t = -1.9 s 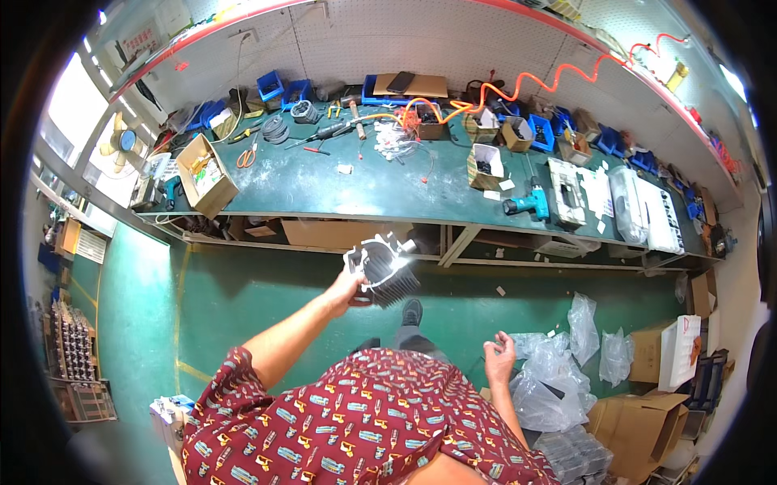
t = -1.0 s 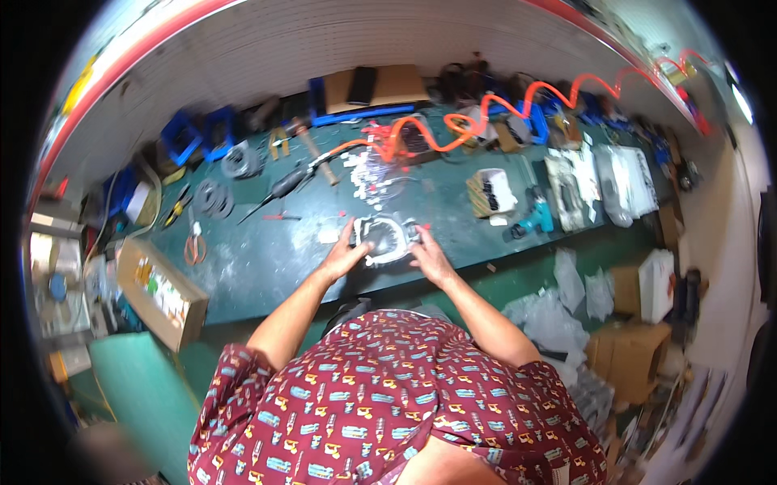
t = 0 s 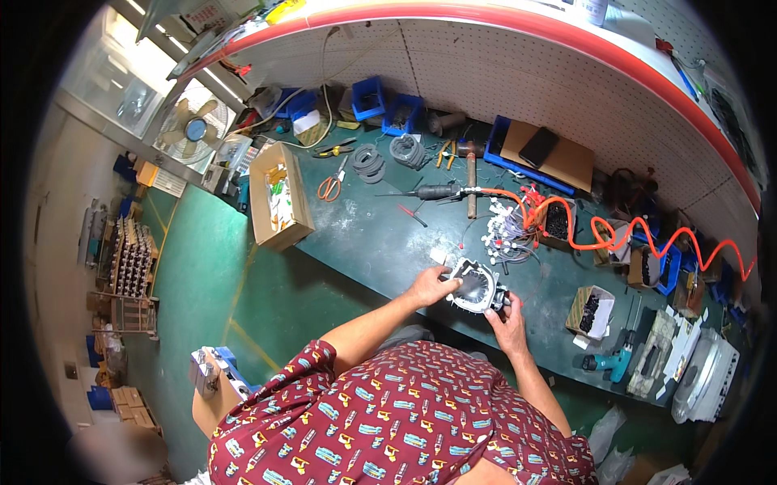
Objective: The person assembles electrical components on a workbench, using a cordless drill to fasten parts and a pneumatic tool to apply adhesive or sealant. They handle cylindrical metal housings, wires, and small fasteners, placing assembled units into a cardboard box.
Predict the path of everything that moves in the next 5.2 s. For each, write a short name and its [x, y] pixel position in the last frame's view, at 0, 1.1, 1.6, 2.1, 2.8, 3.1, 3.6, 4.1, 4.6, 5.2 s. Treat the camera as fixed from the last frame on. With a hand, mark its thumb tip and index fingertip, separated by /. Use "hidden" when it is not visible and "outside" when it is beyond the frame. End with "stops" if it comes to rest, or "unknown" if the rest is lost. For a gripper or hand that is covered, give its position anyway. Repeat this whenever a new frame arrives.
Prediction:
grey ring gasket: hidden [378, 165] [377, 153] [432, 216] [474, 283] [475, 284] [477, 285] [477, 283] [468, 276] [477, 286]
left hand: [459, 283]/[449, 272] [367, 162]/[360, 163] [364, 145]/[365, 148] [441, 184]/[450, 174] [455, 270]/[461, 268] [457, 275]/[459, 270] [462, 280]/[466, 271] [468, 283]/[469, 245] [459, 273]/[464, 240] [464, 260]/[468, 223]
right hand: [488, 311]/[504, 292] [516, 363]/[541, 362] [527, 302]/[549, 300] [448, 218]/[450, 220] [523, 296]/[524, 294] [508, 290]/[514, 282] [504, 292]/[514, 282] [487, 284]/[504, 264] [476, 277]/[496, 260] [497, 396]/[501, 397]

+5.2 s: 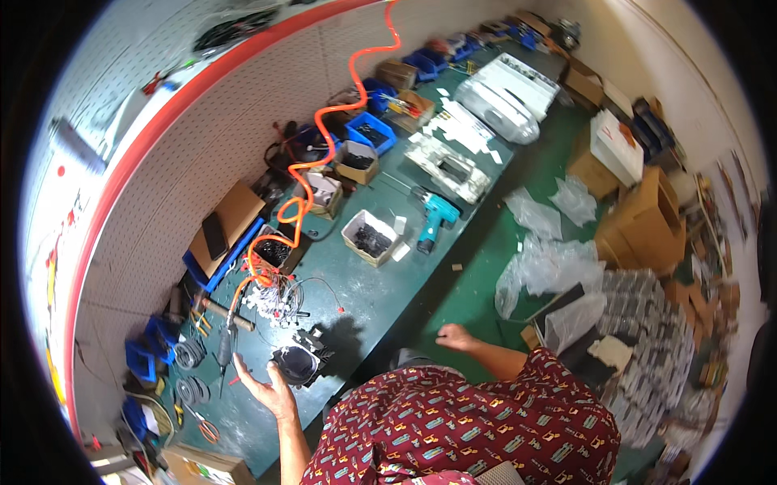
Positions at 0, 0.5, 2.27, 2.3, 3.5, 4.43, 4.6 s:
left hand: [268, 367]/[235, 354] [383, 316]/[386, 300] [563, 154]/[561, 152] [564, 154]/[562, 153] [641, 219]/[647, 218] [636, 234]/[641, 231] [637, 235]/[641, 233]
right hand: [435, 340]/[439, 335] [468, 411]/[467, 415] [613, 236]/[614, 236] [618, 232]/[619, 231] [641, 222]/[645, 235] [635, 235]/[640, 242] [635, 236]/[641, 242]

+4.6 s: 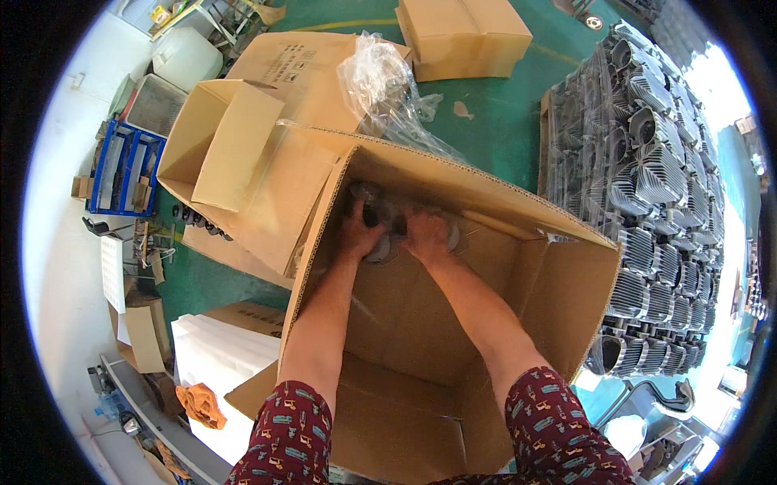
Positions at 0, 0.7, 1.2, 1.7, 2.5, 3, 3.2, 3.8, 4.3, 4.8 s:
flanged metal tube with wires: [374, 217] [369, 263] [374, 295] [364, 307] [369, 312] [368, 312] [365, 315] [373, 313] [381, 327] [510, 397]
flanged metal tube with wires: [363, 194] [363, 194] [346, 245] [332, 291] [346, 304] [346, 304] [346, 307] [380, 338] [391, 356] [429, 387]
pair of flanged metal tubes: [421, 228] [415, 260] [414, 307] [410, 319] [408, 325] [415, 332] [423, 333] [457, 347] outside outside
left hand: [386, 224]/[360, 194] [377, 270]/[358, 250] [382, 308]/[362, 284] [333, 282]/[322, 271] [379, 357]/[375, 321] [359, 337]/[376, 324] [358, 342]/[375, 331] [367, 327]/[375, 311] [363, 347]/[375, 314] [415, 372]/[529, 347]
right hand: [402, 242]/[402, 205] [400, 276]/[406, 250] [417, 318]/[431, 294] [418, 331]/[428, 308] [406, 331]/[420, 310] [408, 326]/[421, 312] [416, 323]/[429, 312] [450, 326]/[463, 307] outside/[623, 447] outside

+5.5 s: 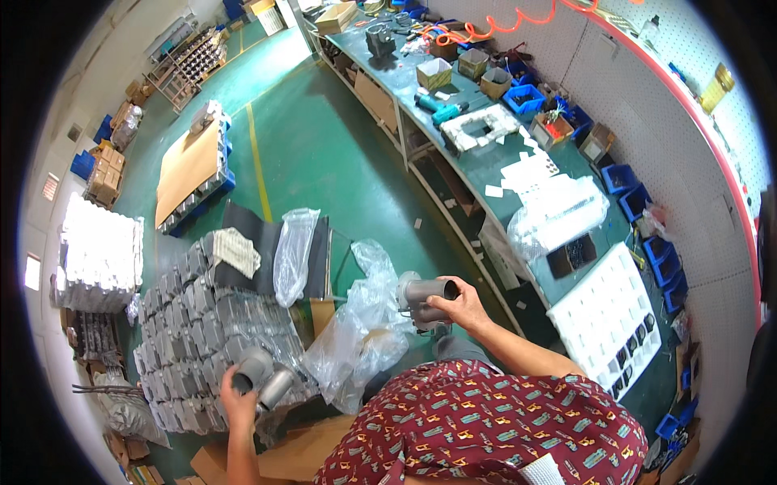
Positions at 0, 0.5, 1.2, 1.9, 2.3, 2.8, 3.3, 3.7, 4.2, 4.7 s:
flanged metal tube with wires: hidden hidden hidden hidden [361, 33] [350, 15] [357, 4] [396, 38] [394, 72] [387, 69]
flanged metal tube with wires: [251, 370] [292, 170] [312, 54] [352, 26] [360, 23] stops
flanged metal tube with wires: [279, 386] [306, 191] [316, 64] [356, 35] [375, 29] stops
pair of flanged metal tubes: [426, 299] [433, 181] [472, 91] [468, 82] stops
left hand: [254, 395]/[239, 366] [282, 196]/[286, 171] [299, 68]/[306, 56] [347, 32]/[351, 25] [360, 24]/[358, 21] [347, 6]/[349, 8] outside [385, 22]/[395, 19] [387, 74]/[400, 66] [378, 72]/[392, 64]
right hand: [429, 300]/[436, 283] [439, 184]/[448, 177] [475, 94]/[485, 95] [470, 94]/[489, 96] [424, 102]/[437, 108] [387, 16]/[393, 17] [374, 2]/[370, 4] [404, 33]/[408, 37] [389, 78]/[395, 87] [392, 70]/[397, 69]

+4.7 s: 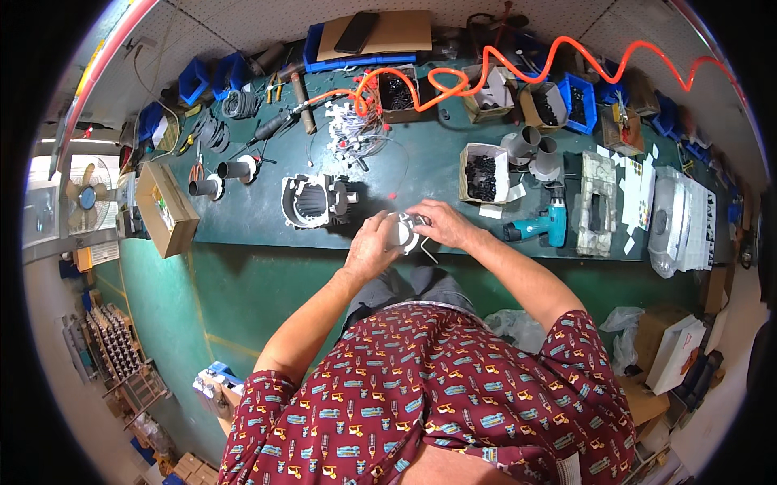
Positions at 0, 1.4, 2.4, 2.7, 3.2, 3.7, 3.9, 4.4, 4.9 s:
flanged metal tube with wires: [404, 232] [408, 231] [334, 243] [278, 213] [308, 197] [318, 197] [316, 198] [321, 197] [326, 196]
left hand: [398, 248]/[393, 213] [404, 244]/[401, 225] [344, 263]/[330, 229] [287, 229]/[265, 203] [317, 215]/[303, 188] unknown
right hand: [417, 227]/[409, 212] [418, 221]/[413, 212] [419, 188]/[411, 177] [343, 153]/[337, 145] [314, 172]/[298, 165] [319, 172]/[304, 167] [317, 171]/[304, 166] [320, 173]/[310, 166] [339, 177]/[343, 177]

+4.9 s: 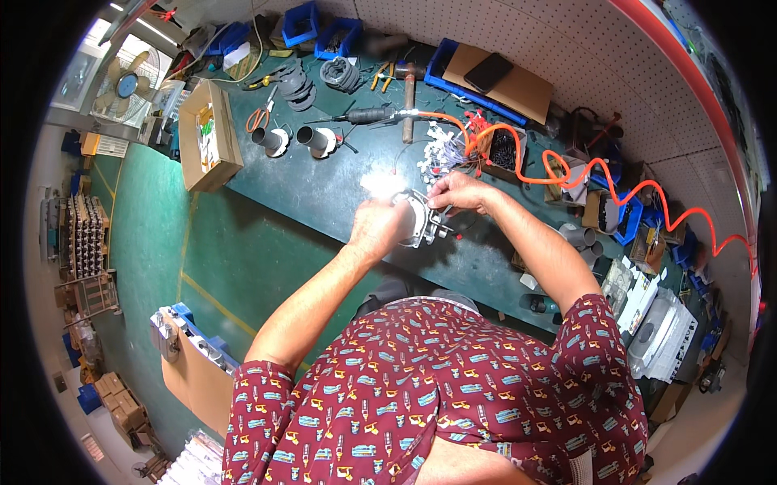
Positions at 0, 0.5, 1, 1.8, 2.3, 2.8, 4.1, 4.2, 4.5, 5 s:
teal cordless drill: [543, 307] [543, 307] [543, 307] [543, 307] [543, 307] [576, 306] [641, 272] [581, 251] [488, 254] [503, 230]
left hand: [403, 230]/[400, 210] [394, 227]/[398, 212] [401, 227]/[405, 214] [398, 228]/[392, 209] [410, 221]/[405, 220] [436, 251]/[432, 247] [521, 262]/[539, 241] [475, 249]/[485, 233] [409, 271]/[408, 270] [412, 270]/[412, 256]
right hand: [429, 205]/[428, 204] [410, 191]/[411, 190] [415, 191]/[420, 192] [415, 191]/[416, 181] [498, 306]/[500, 305] [545, 297]/[544, 302] [599, 257]/[604, 249] [601, 225]/[605, 216] [586, 223]/[589, 215] [608, 213]/[606, 211]

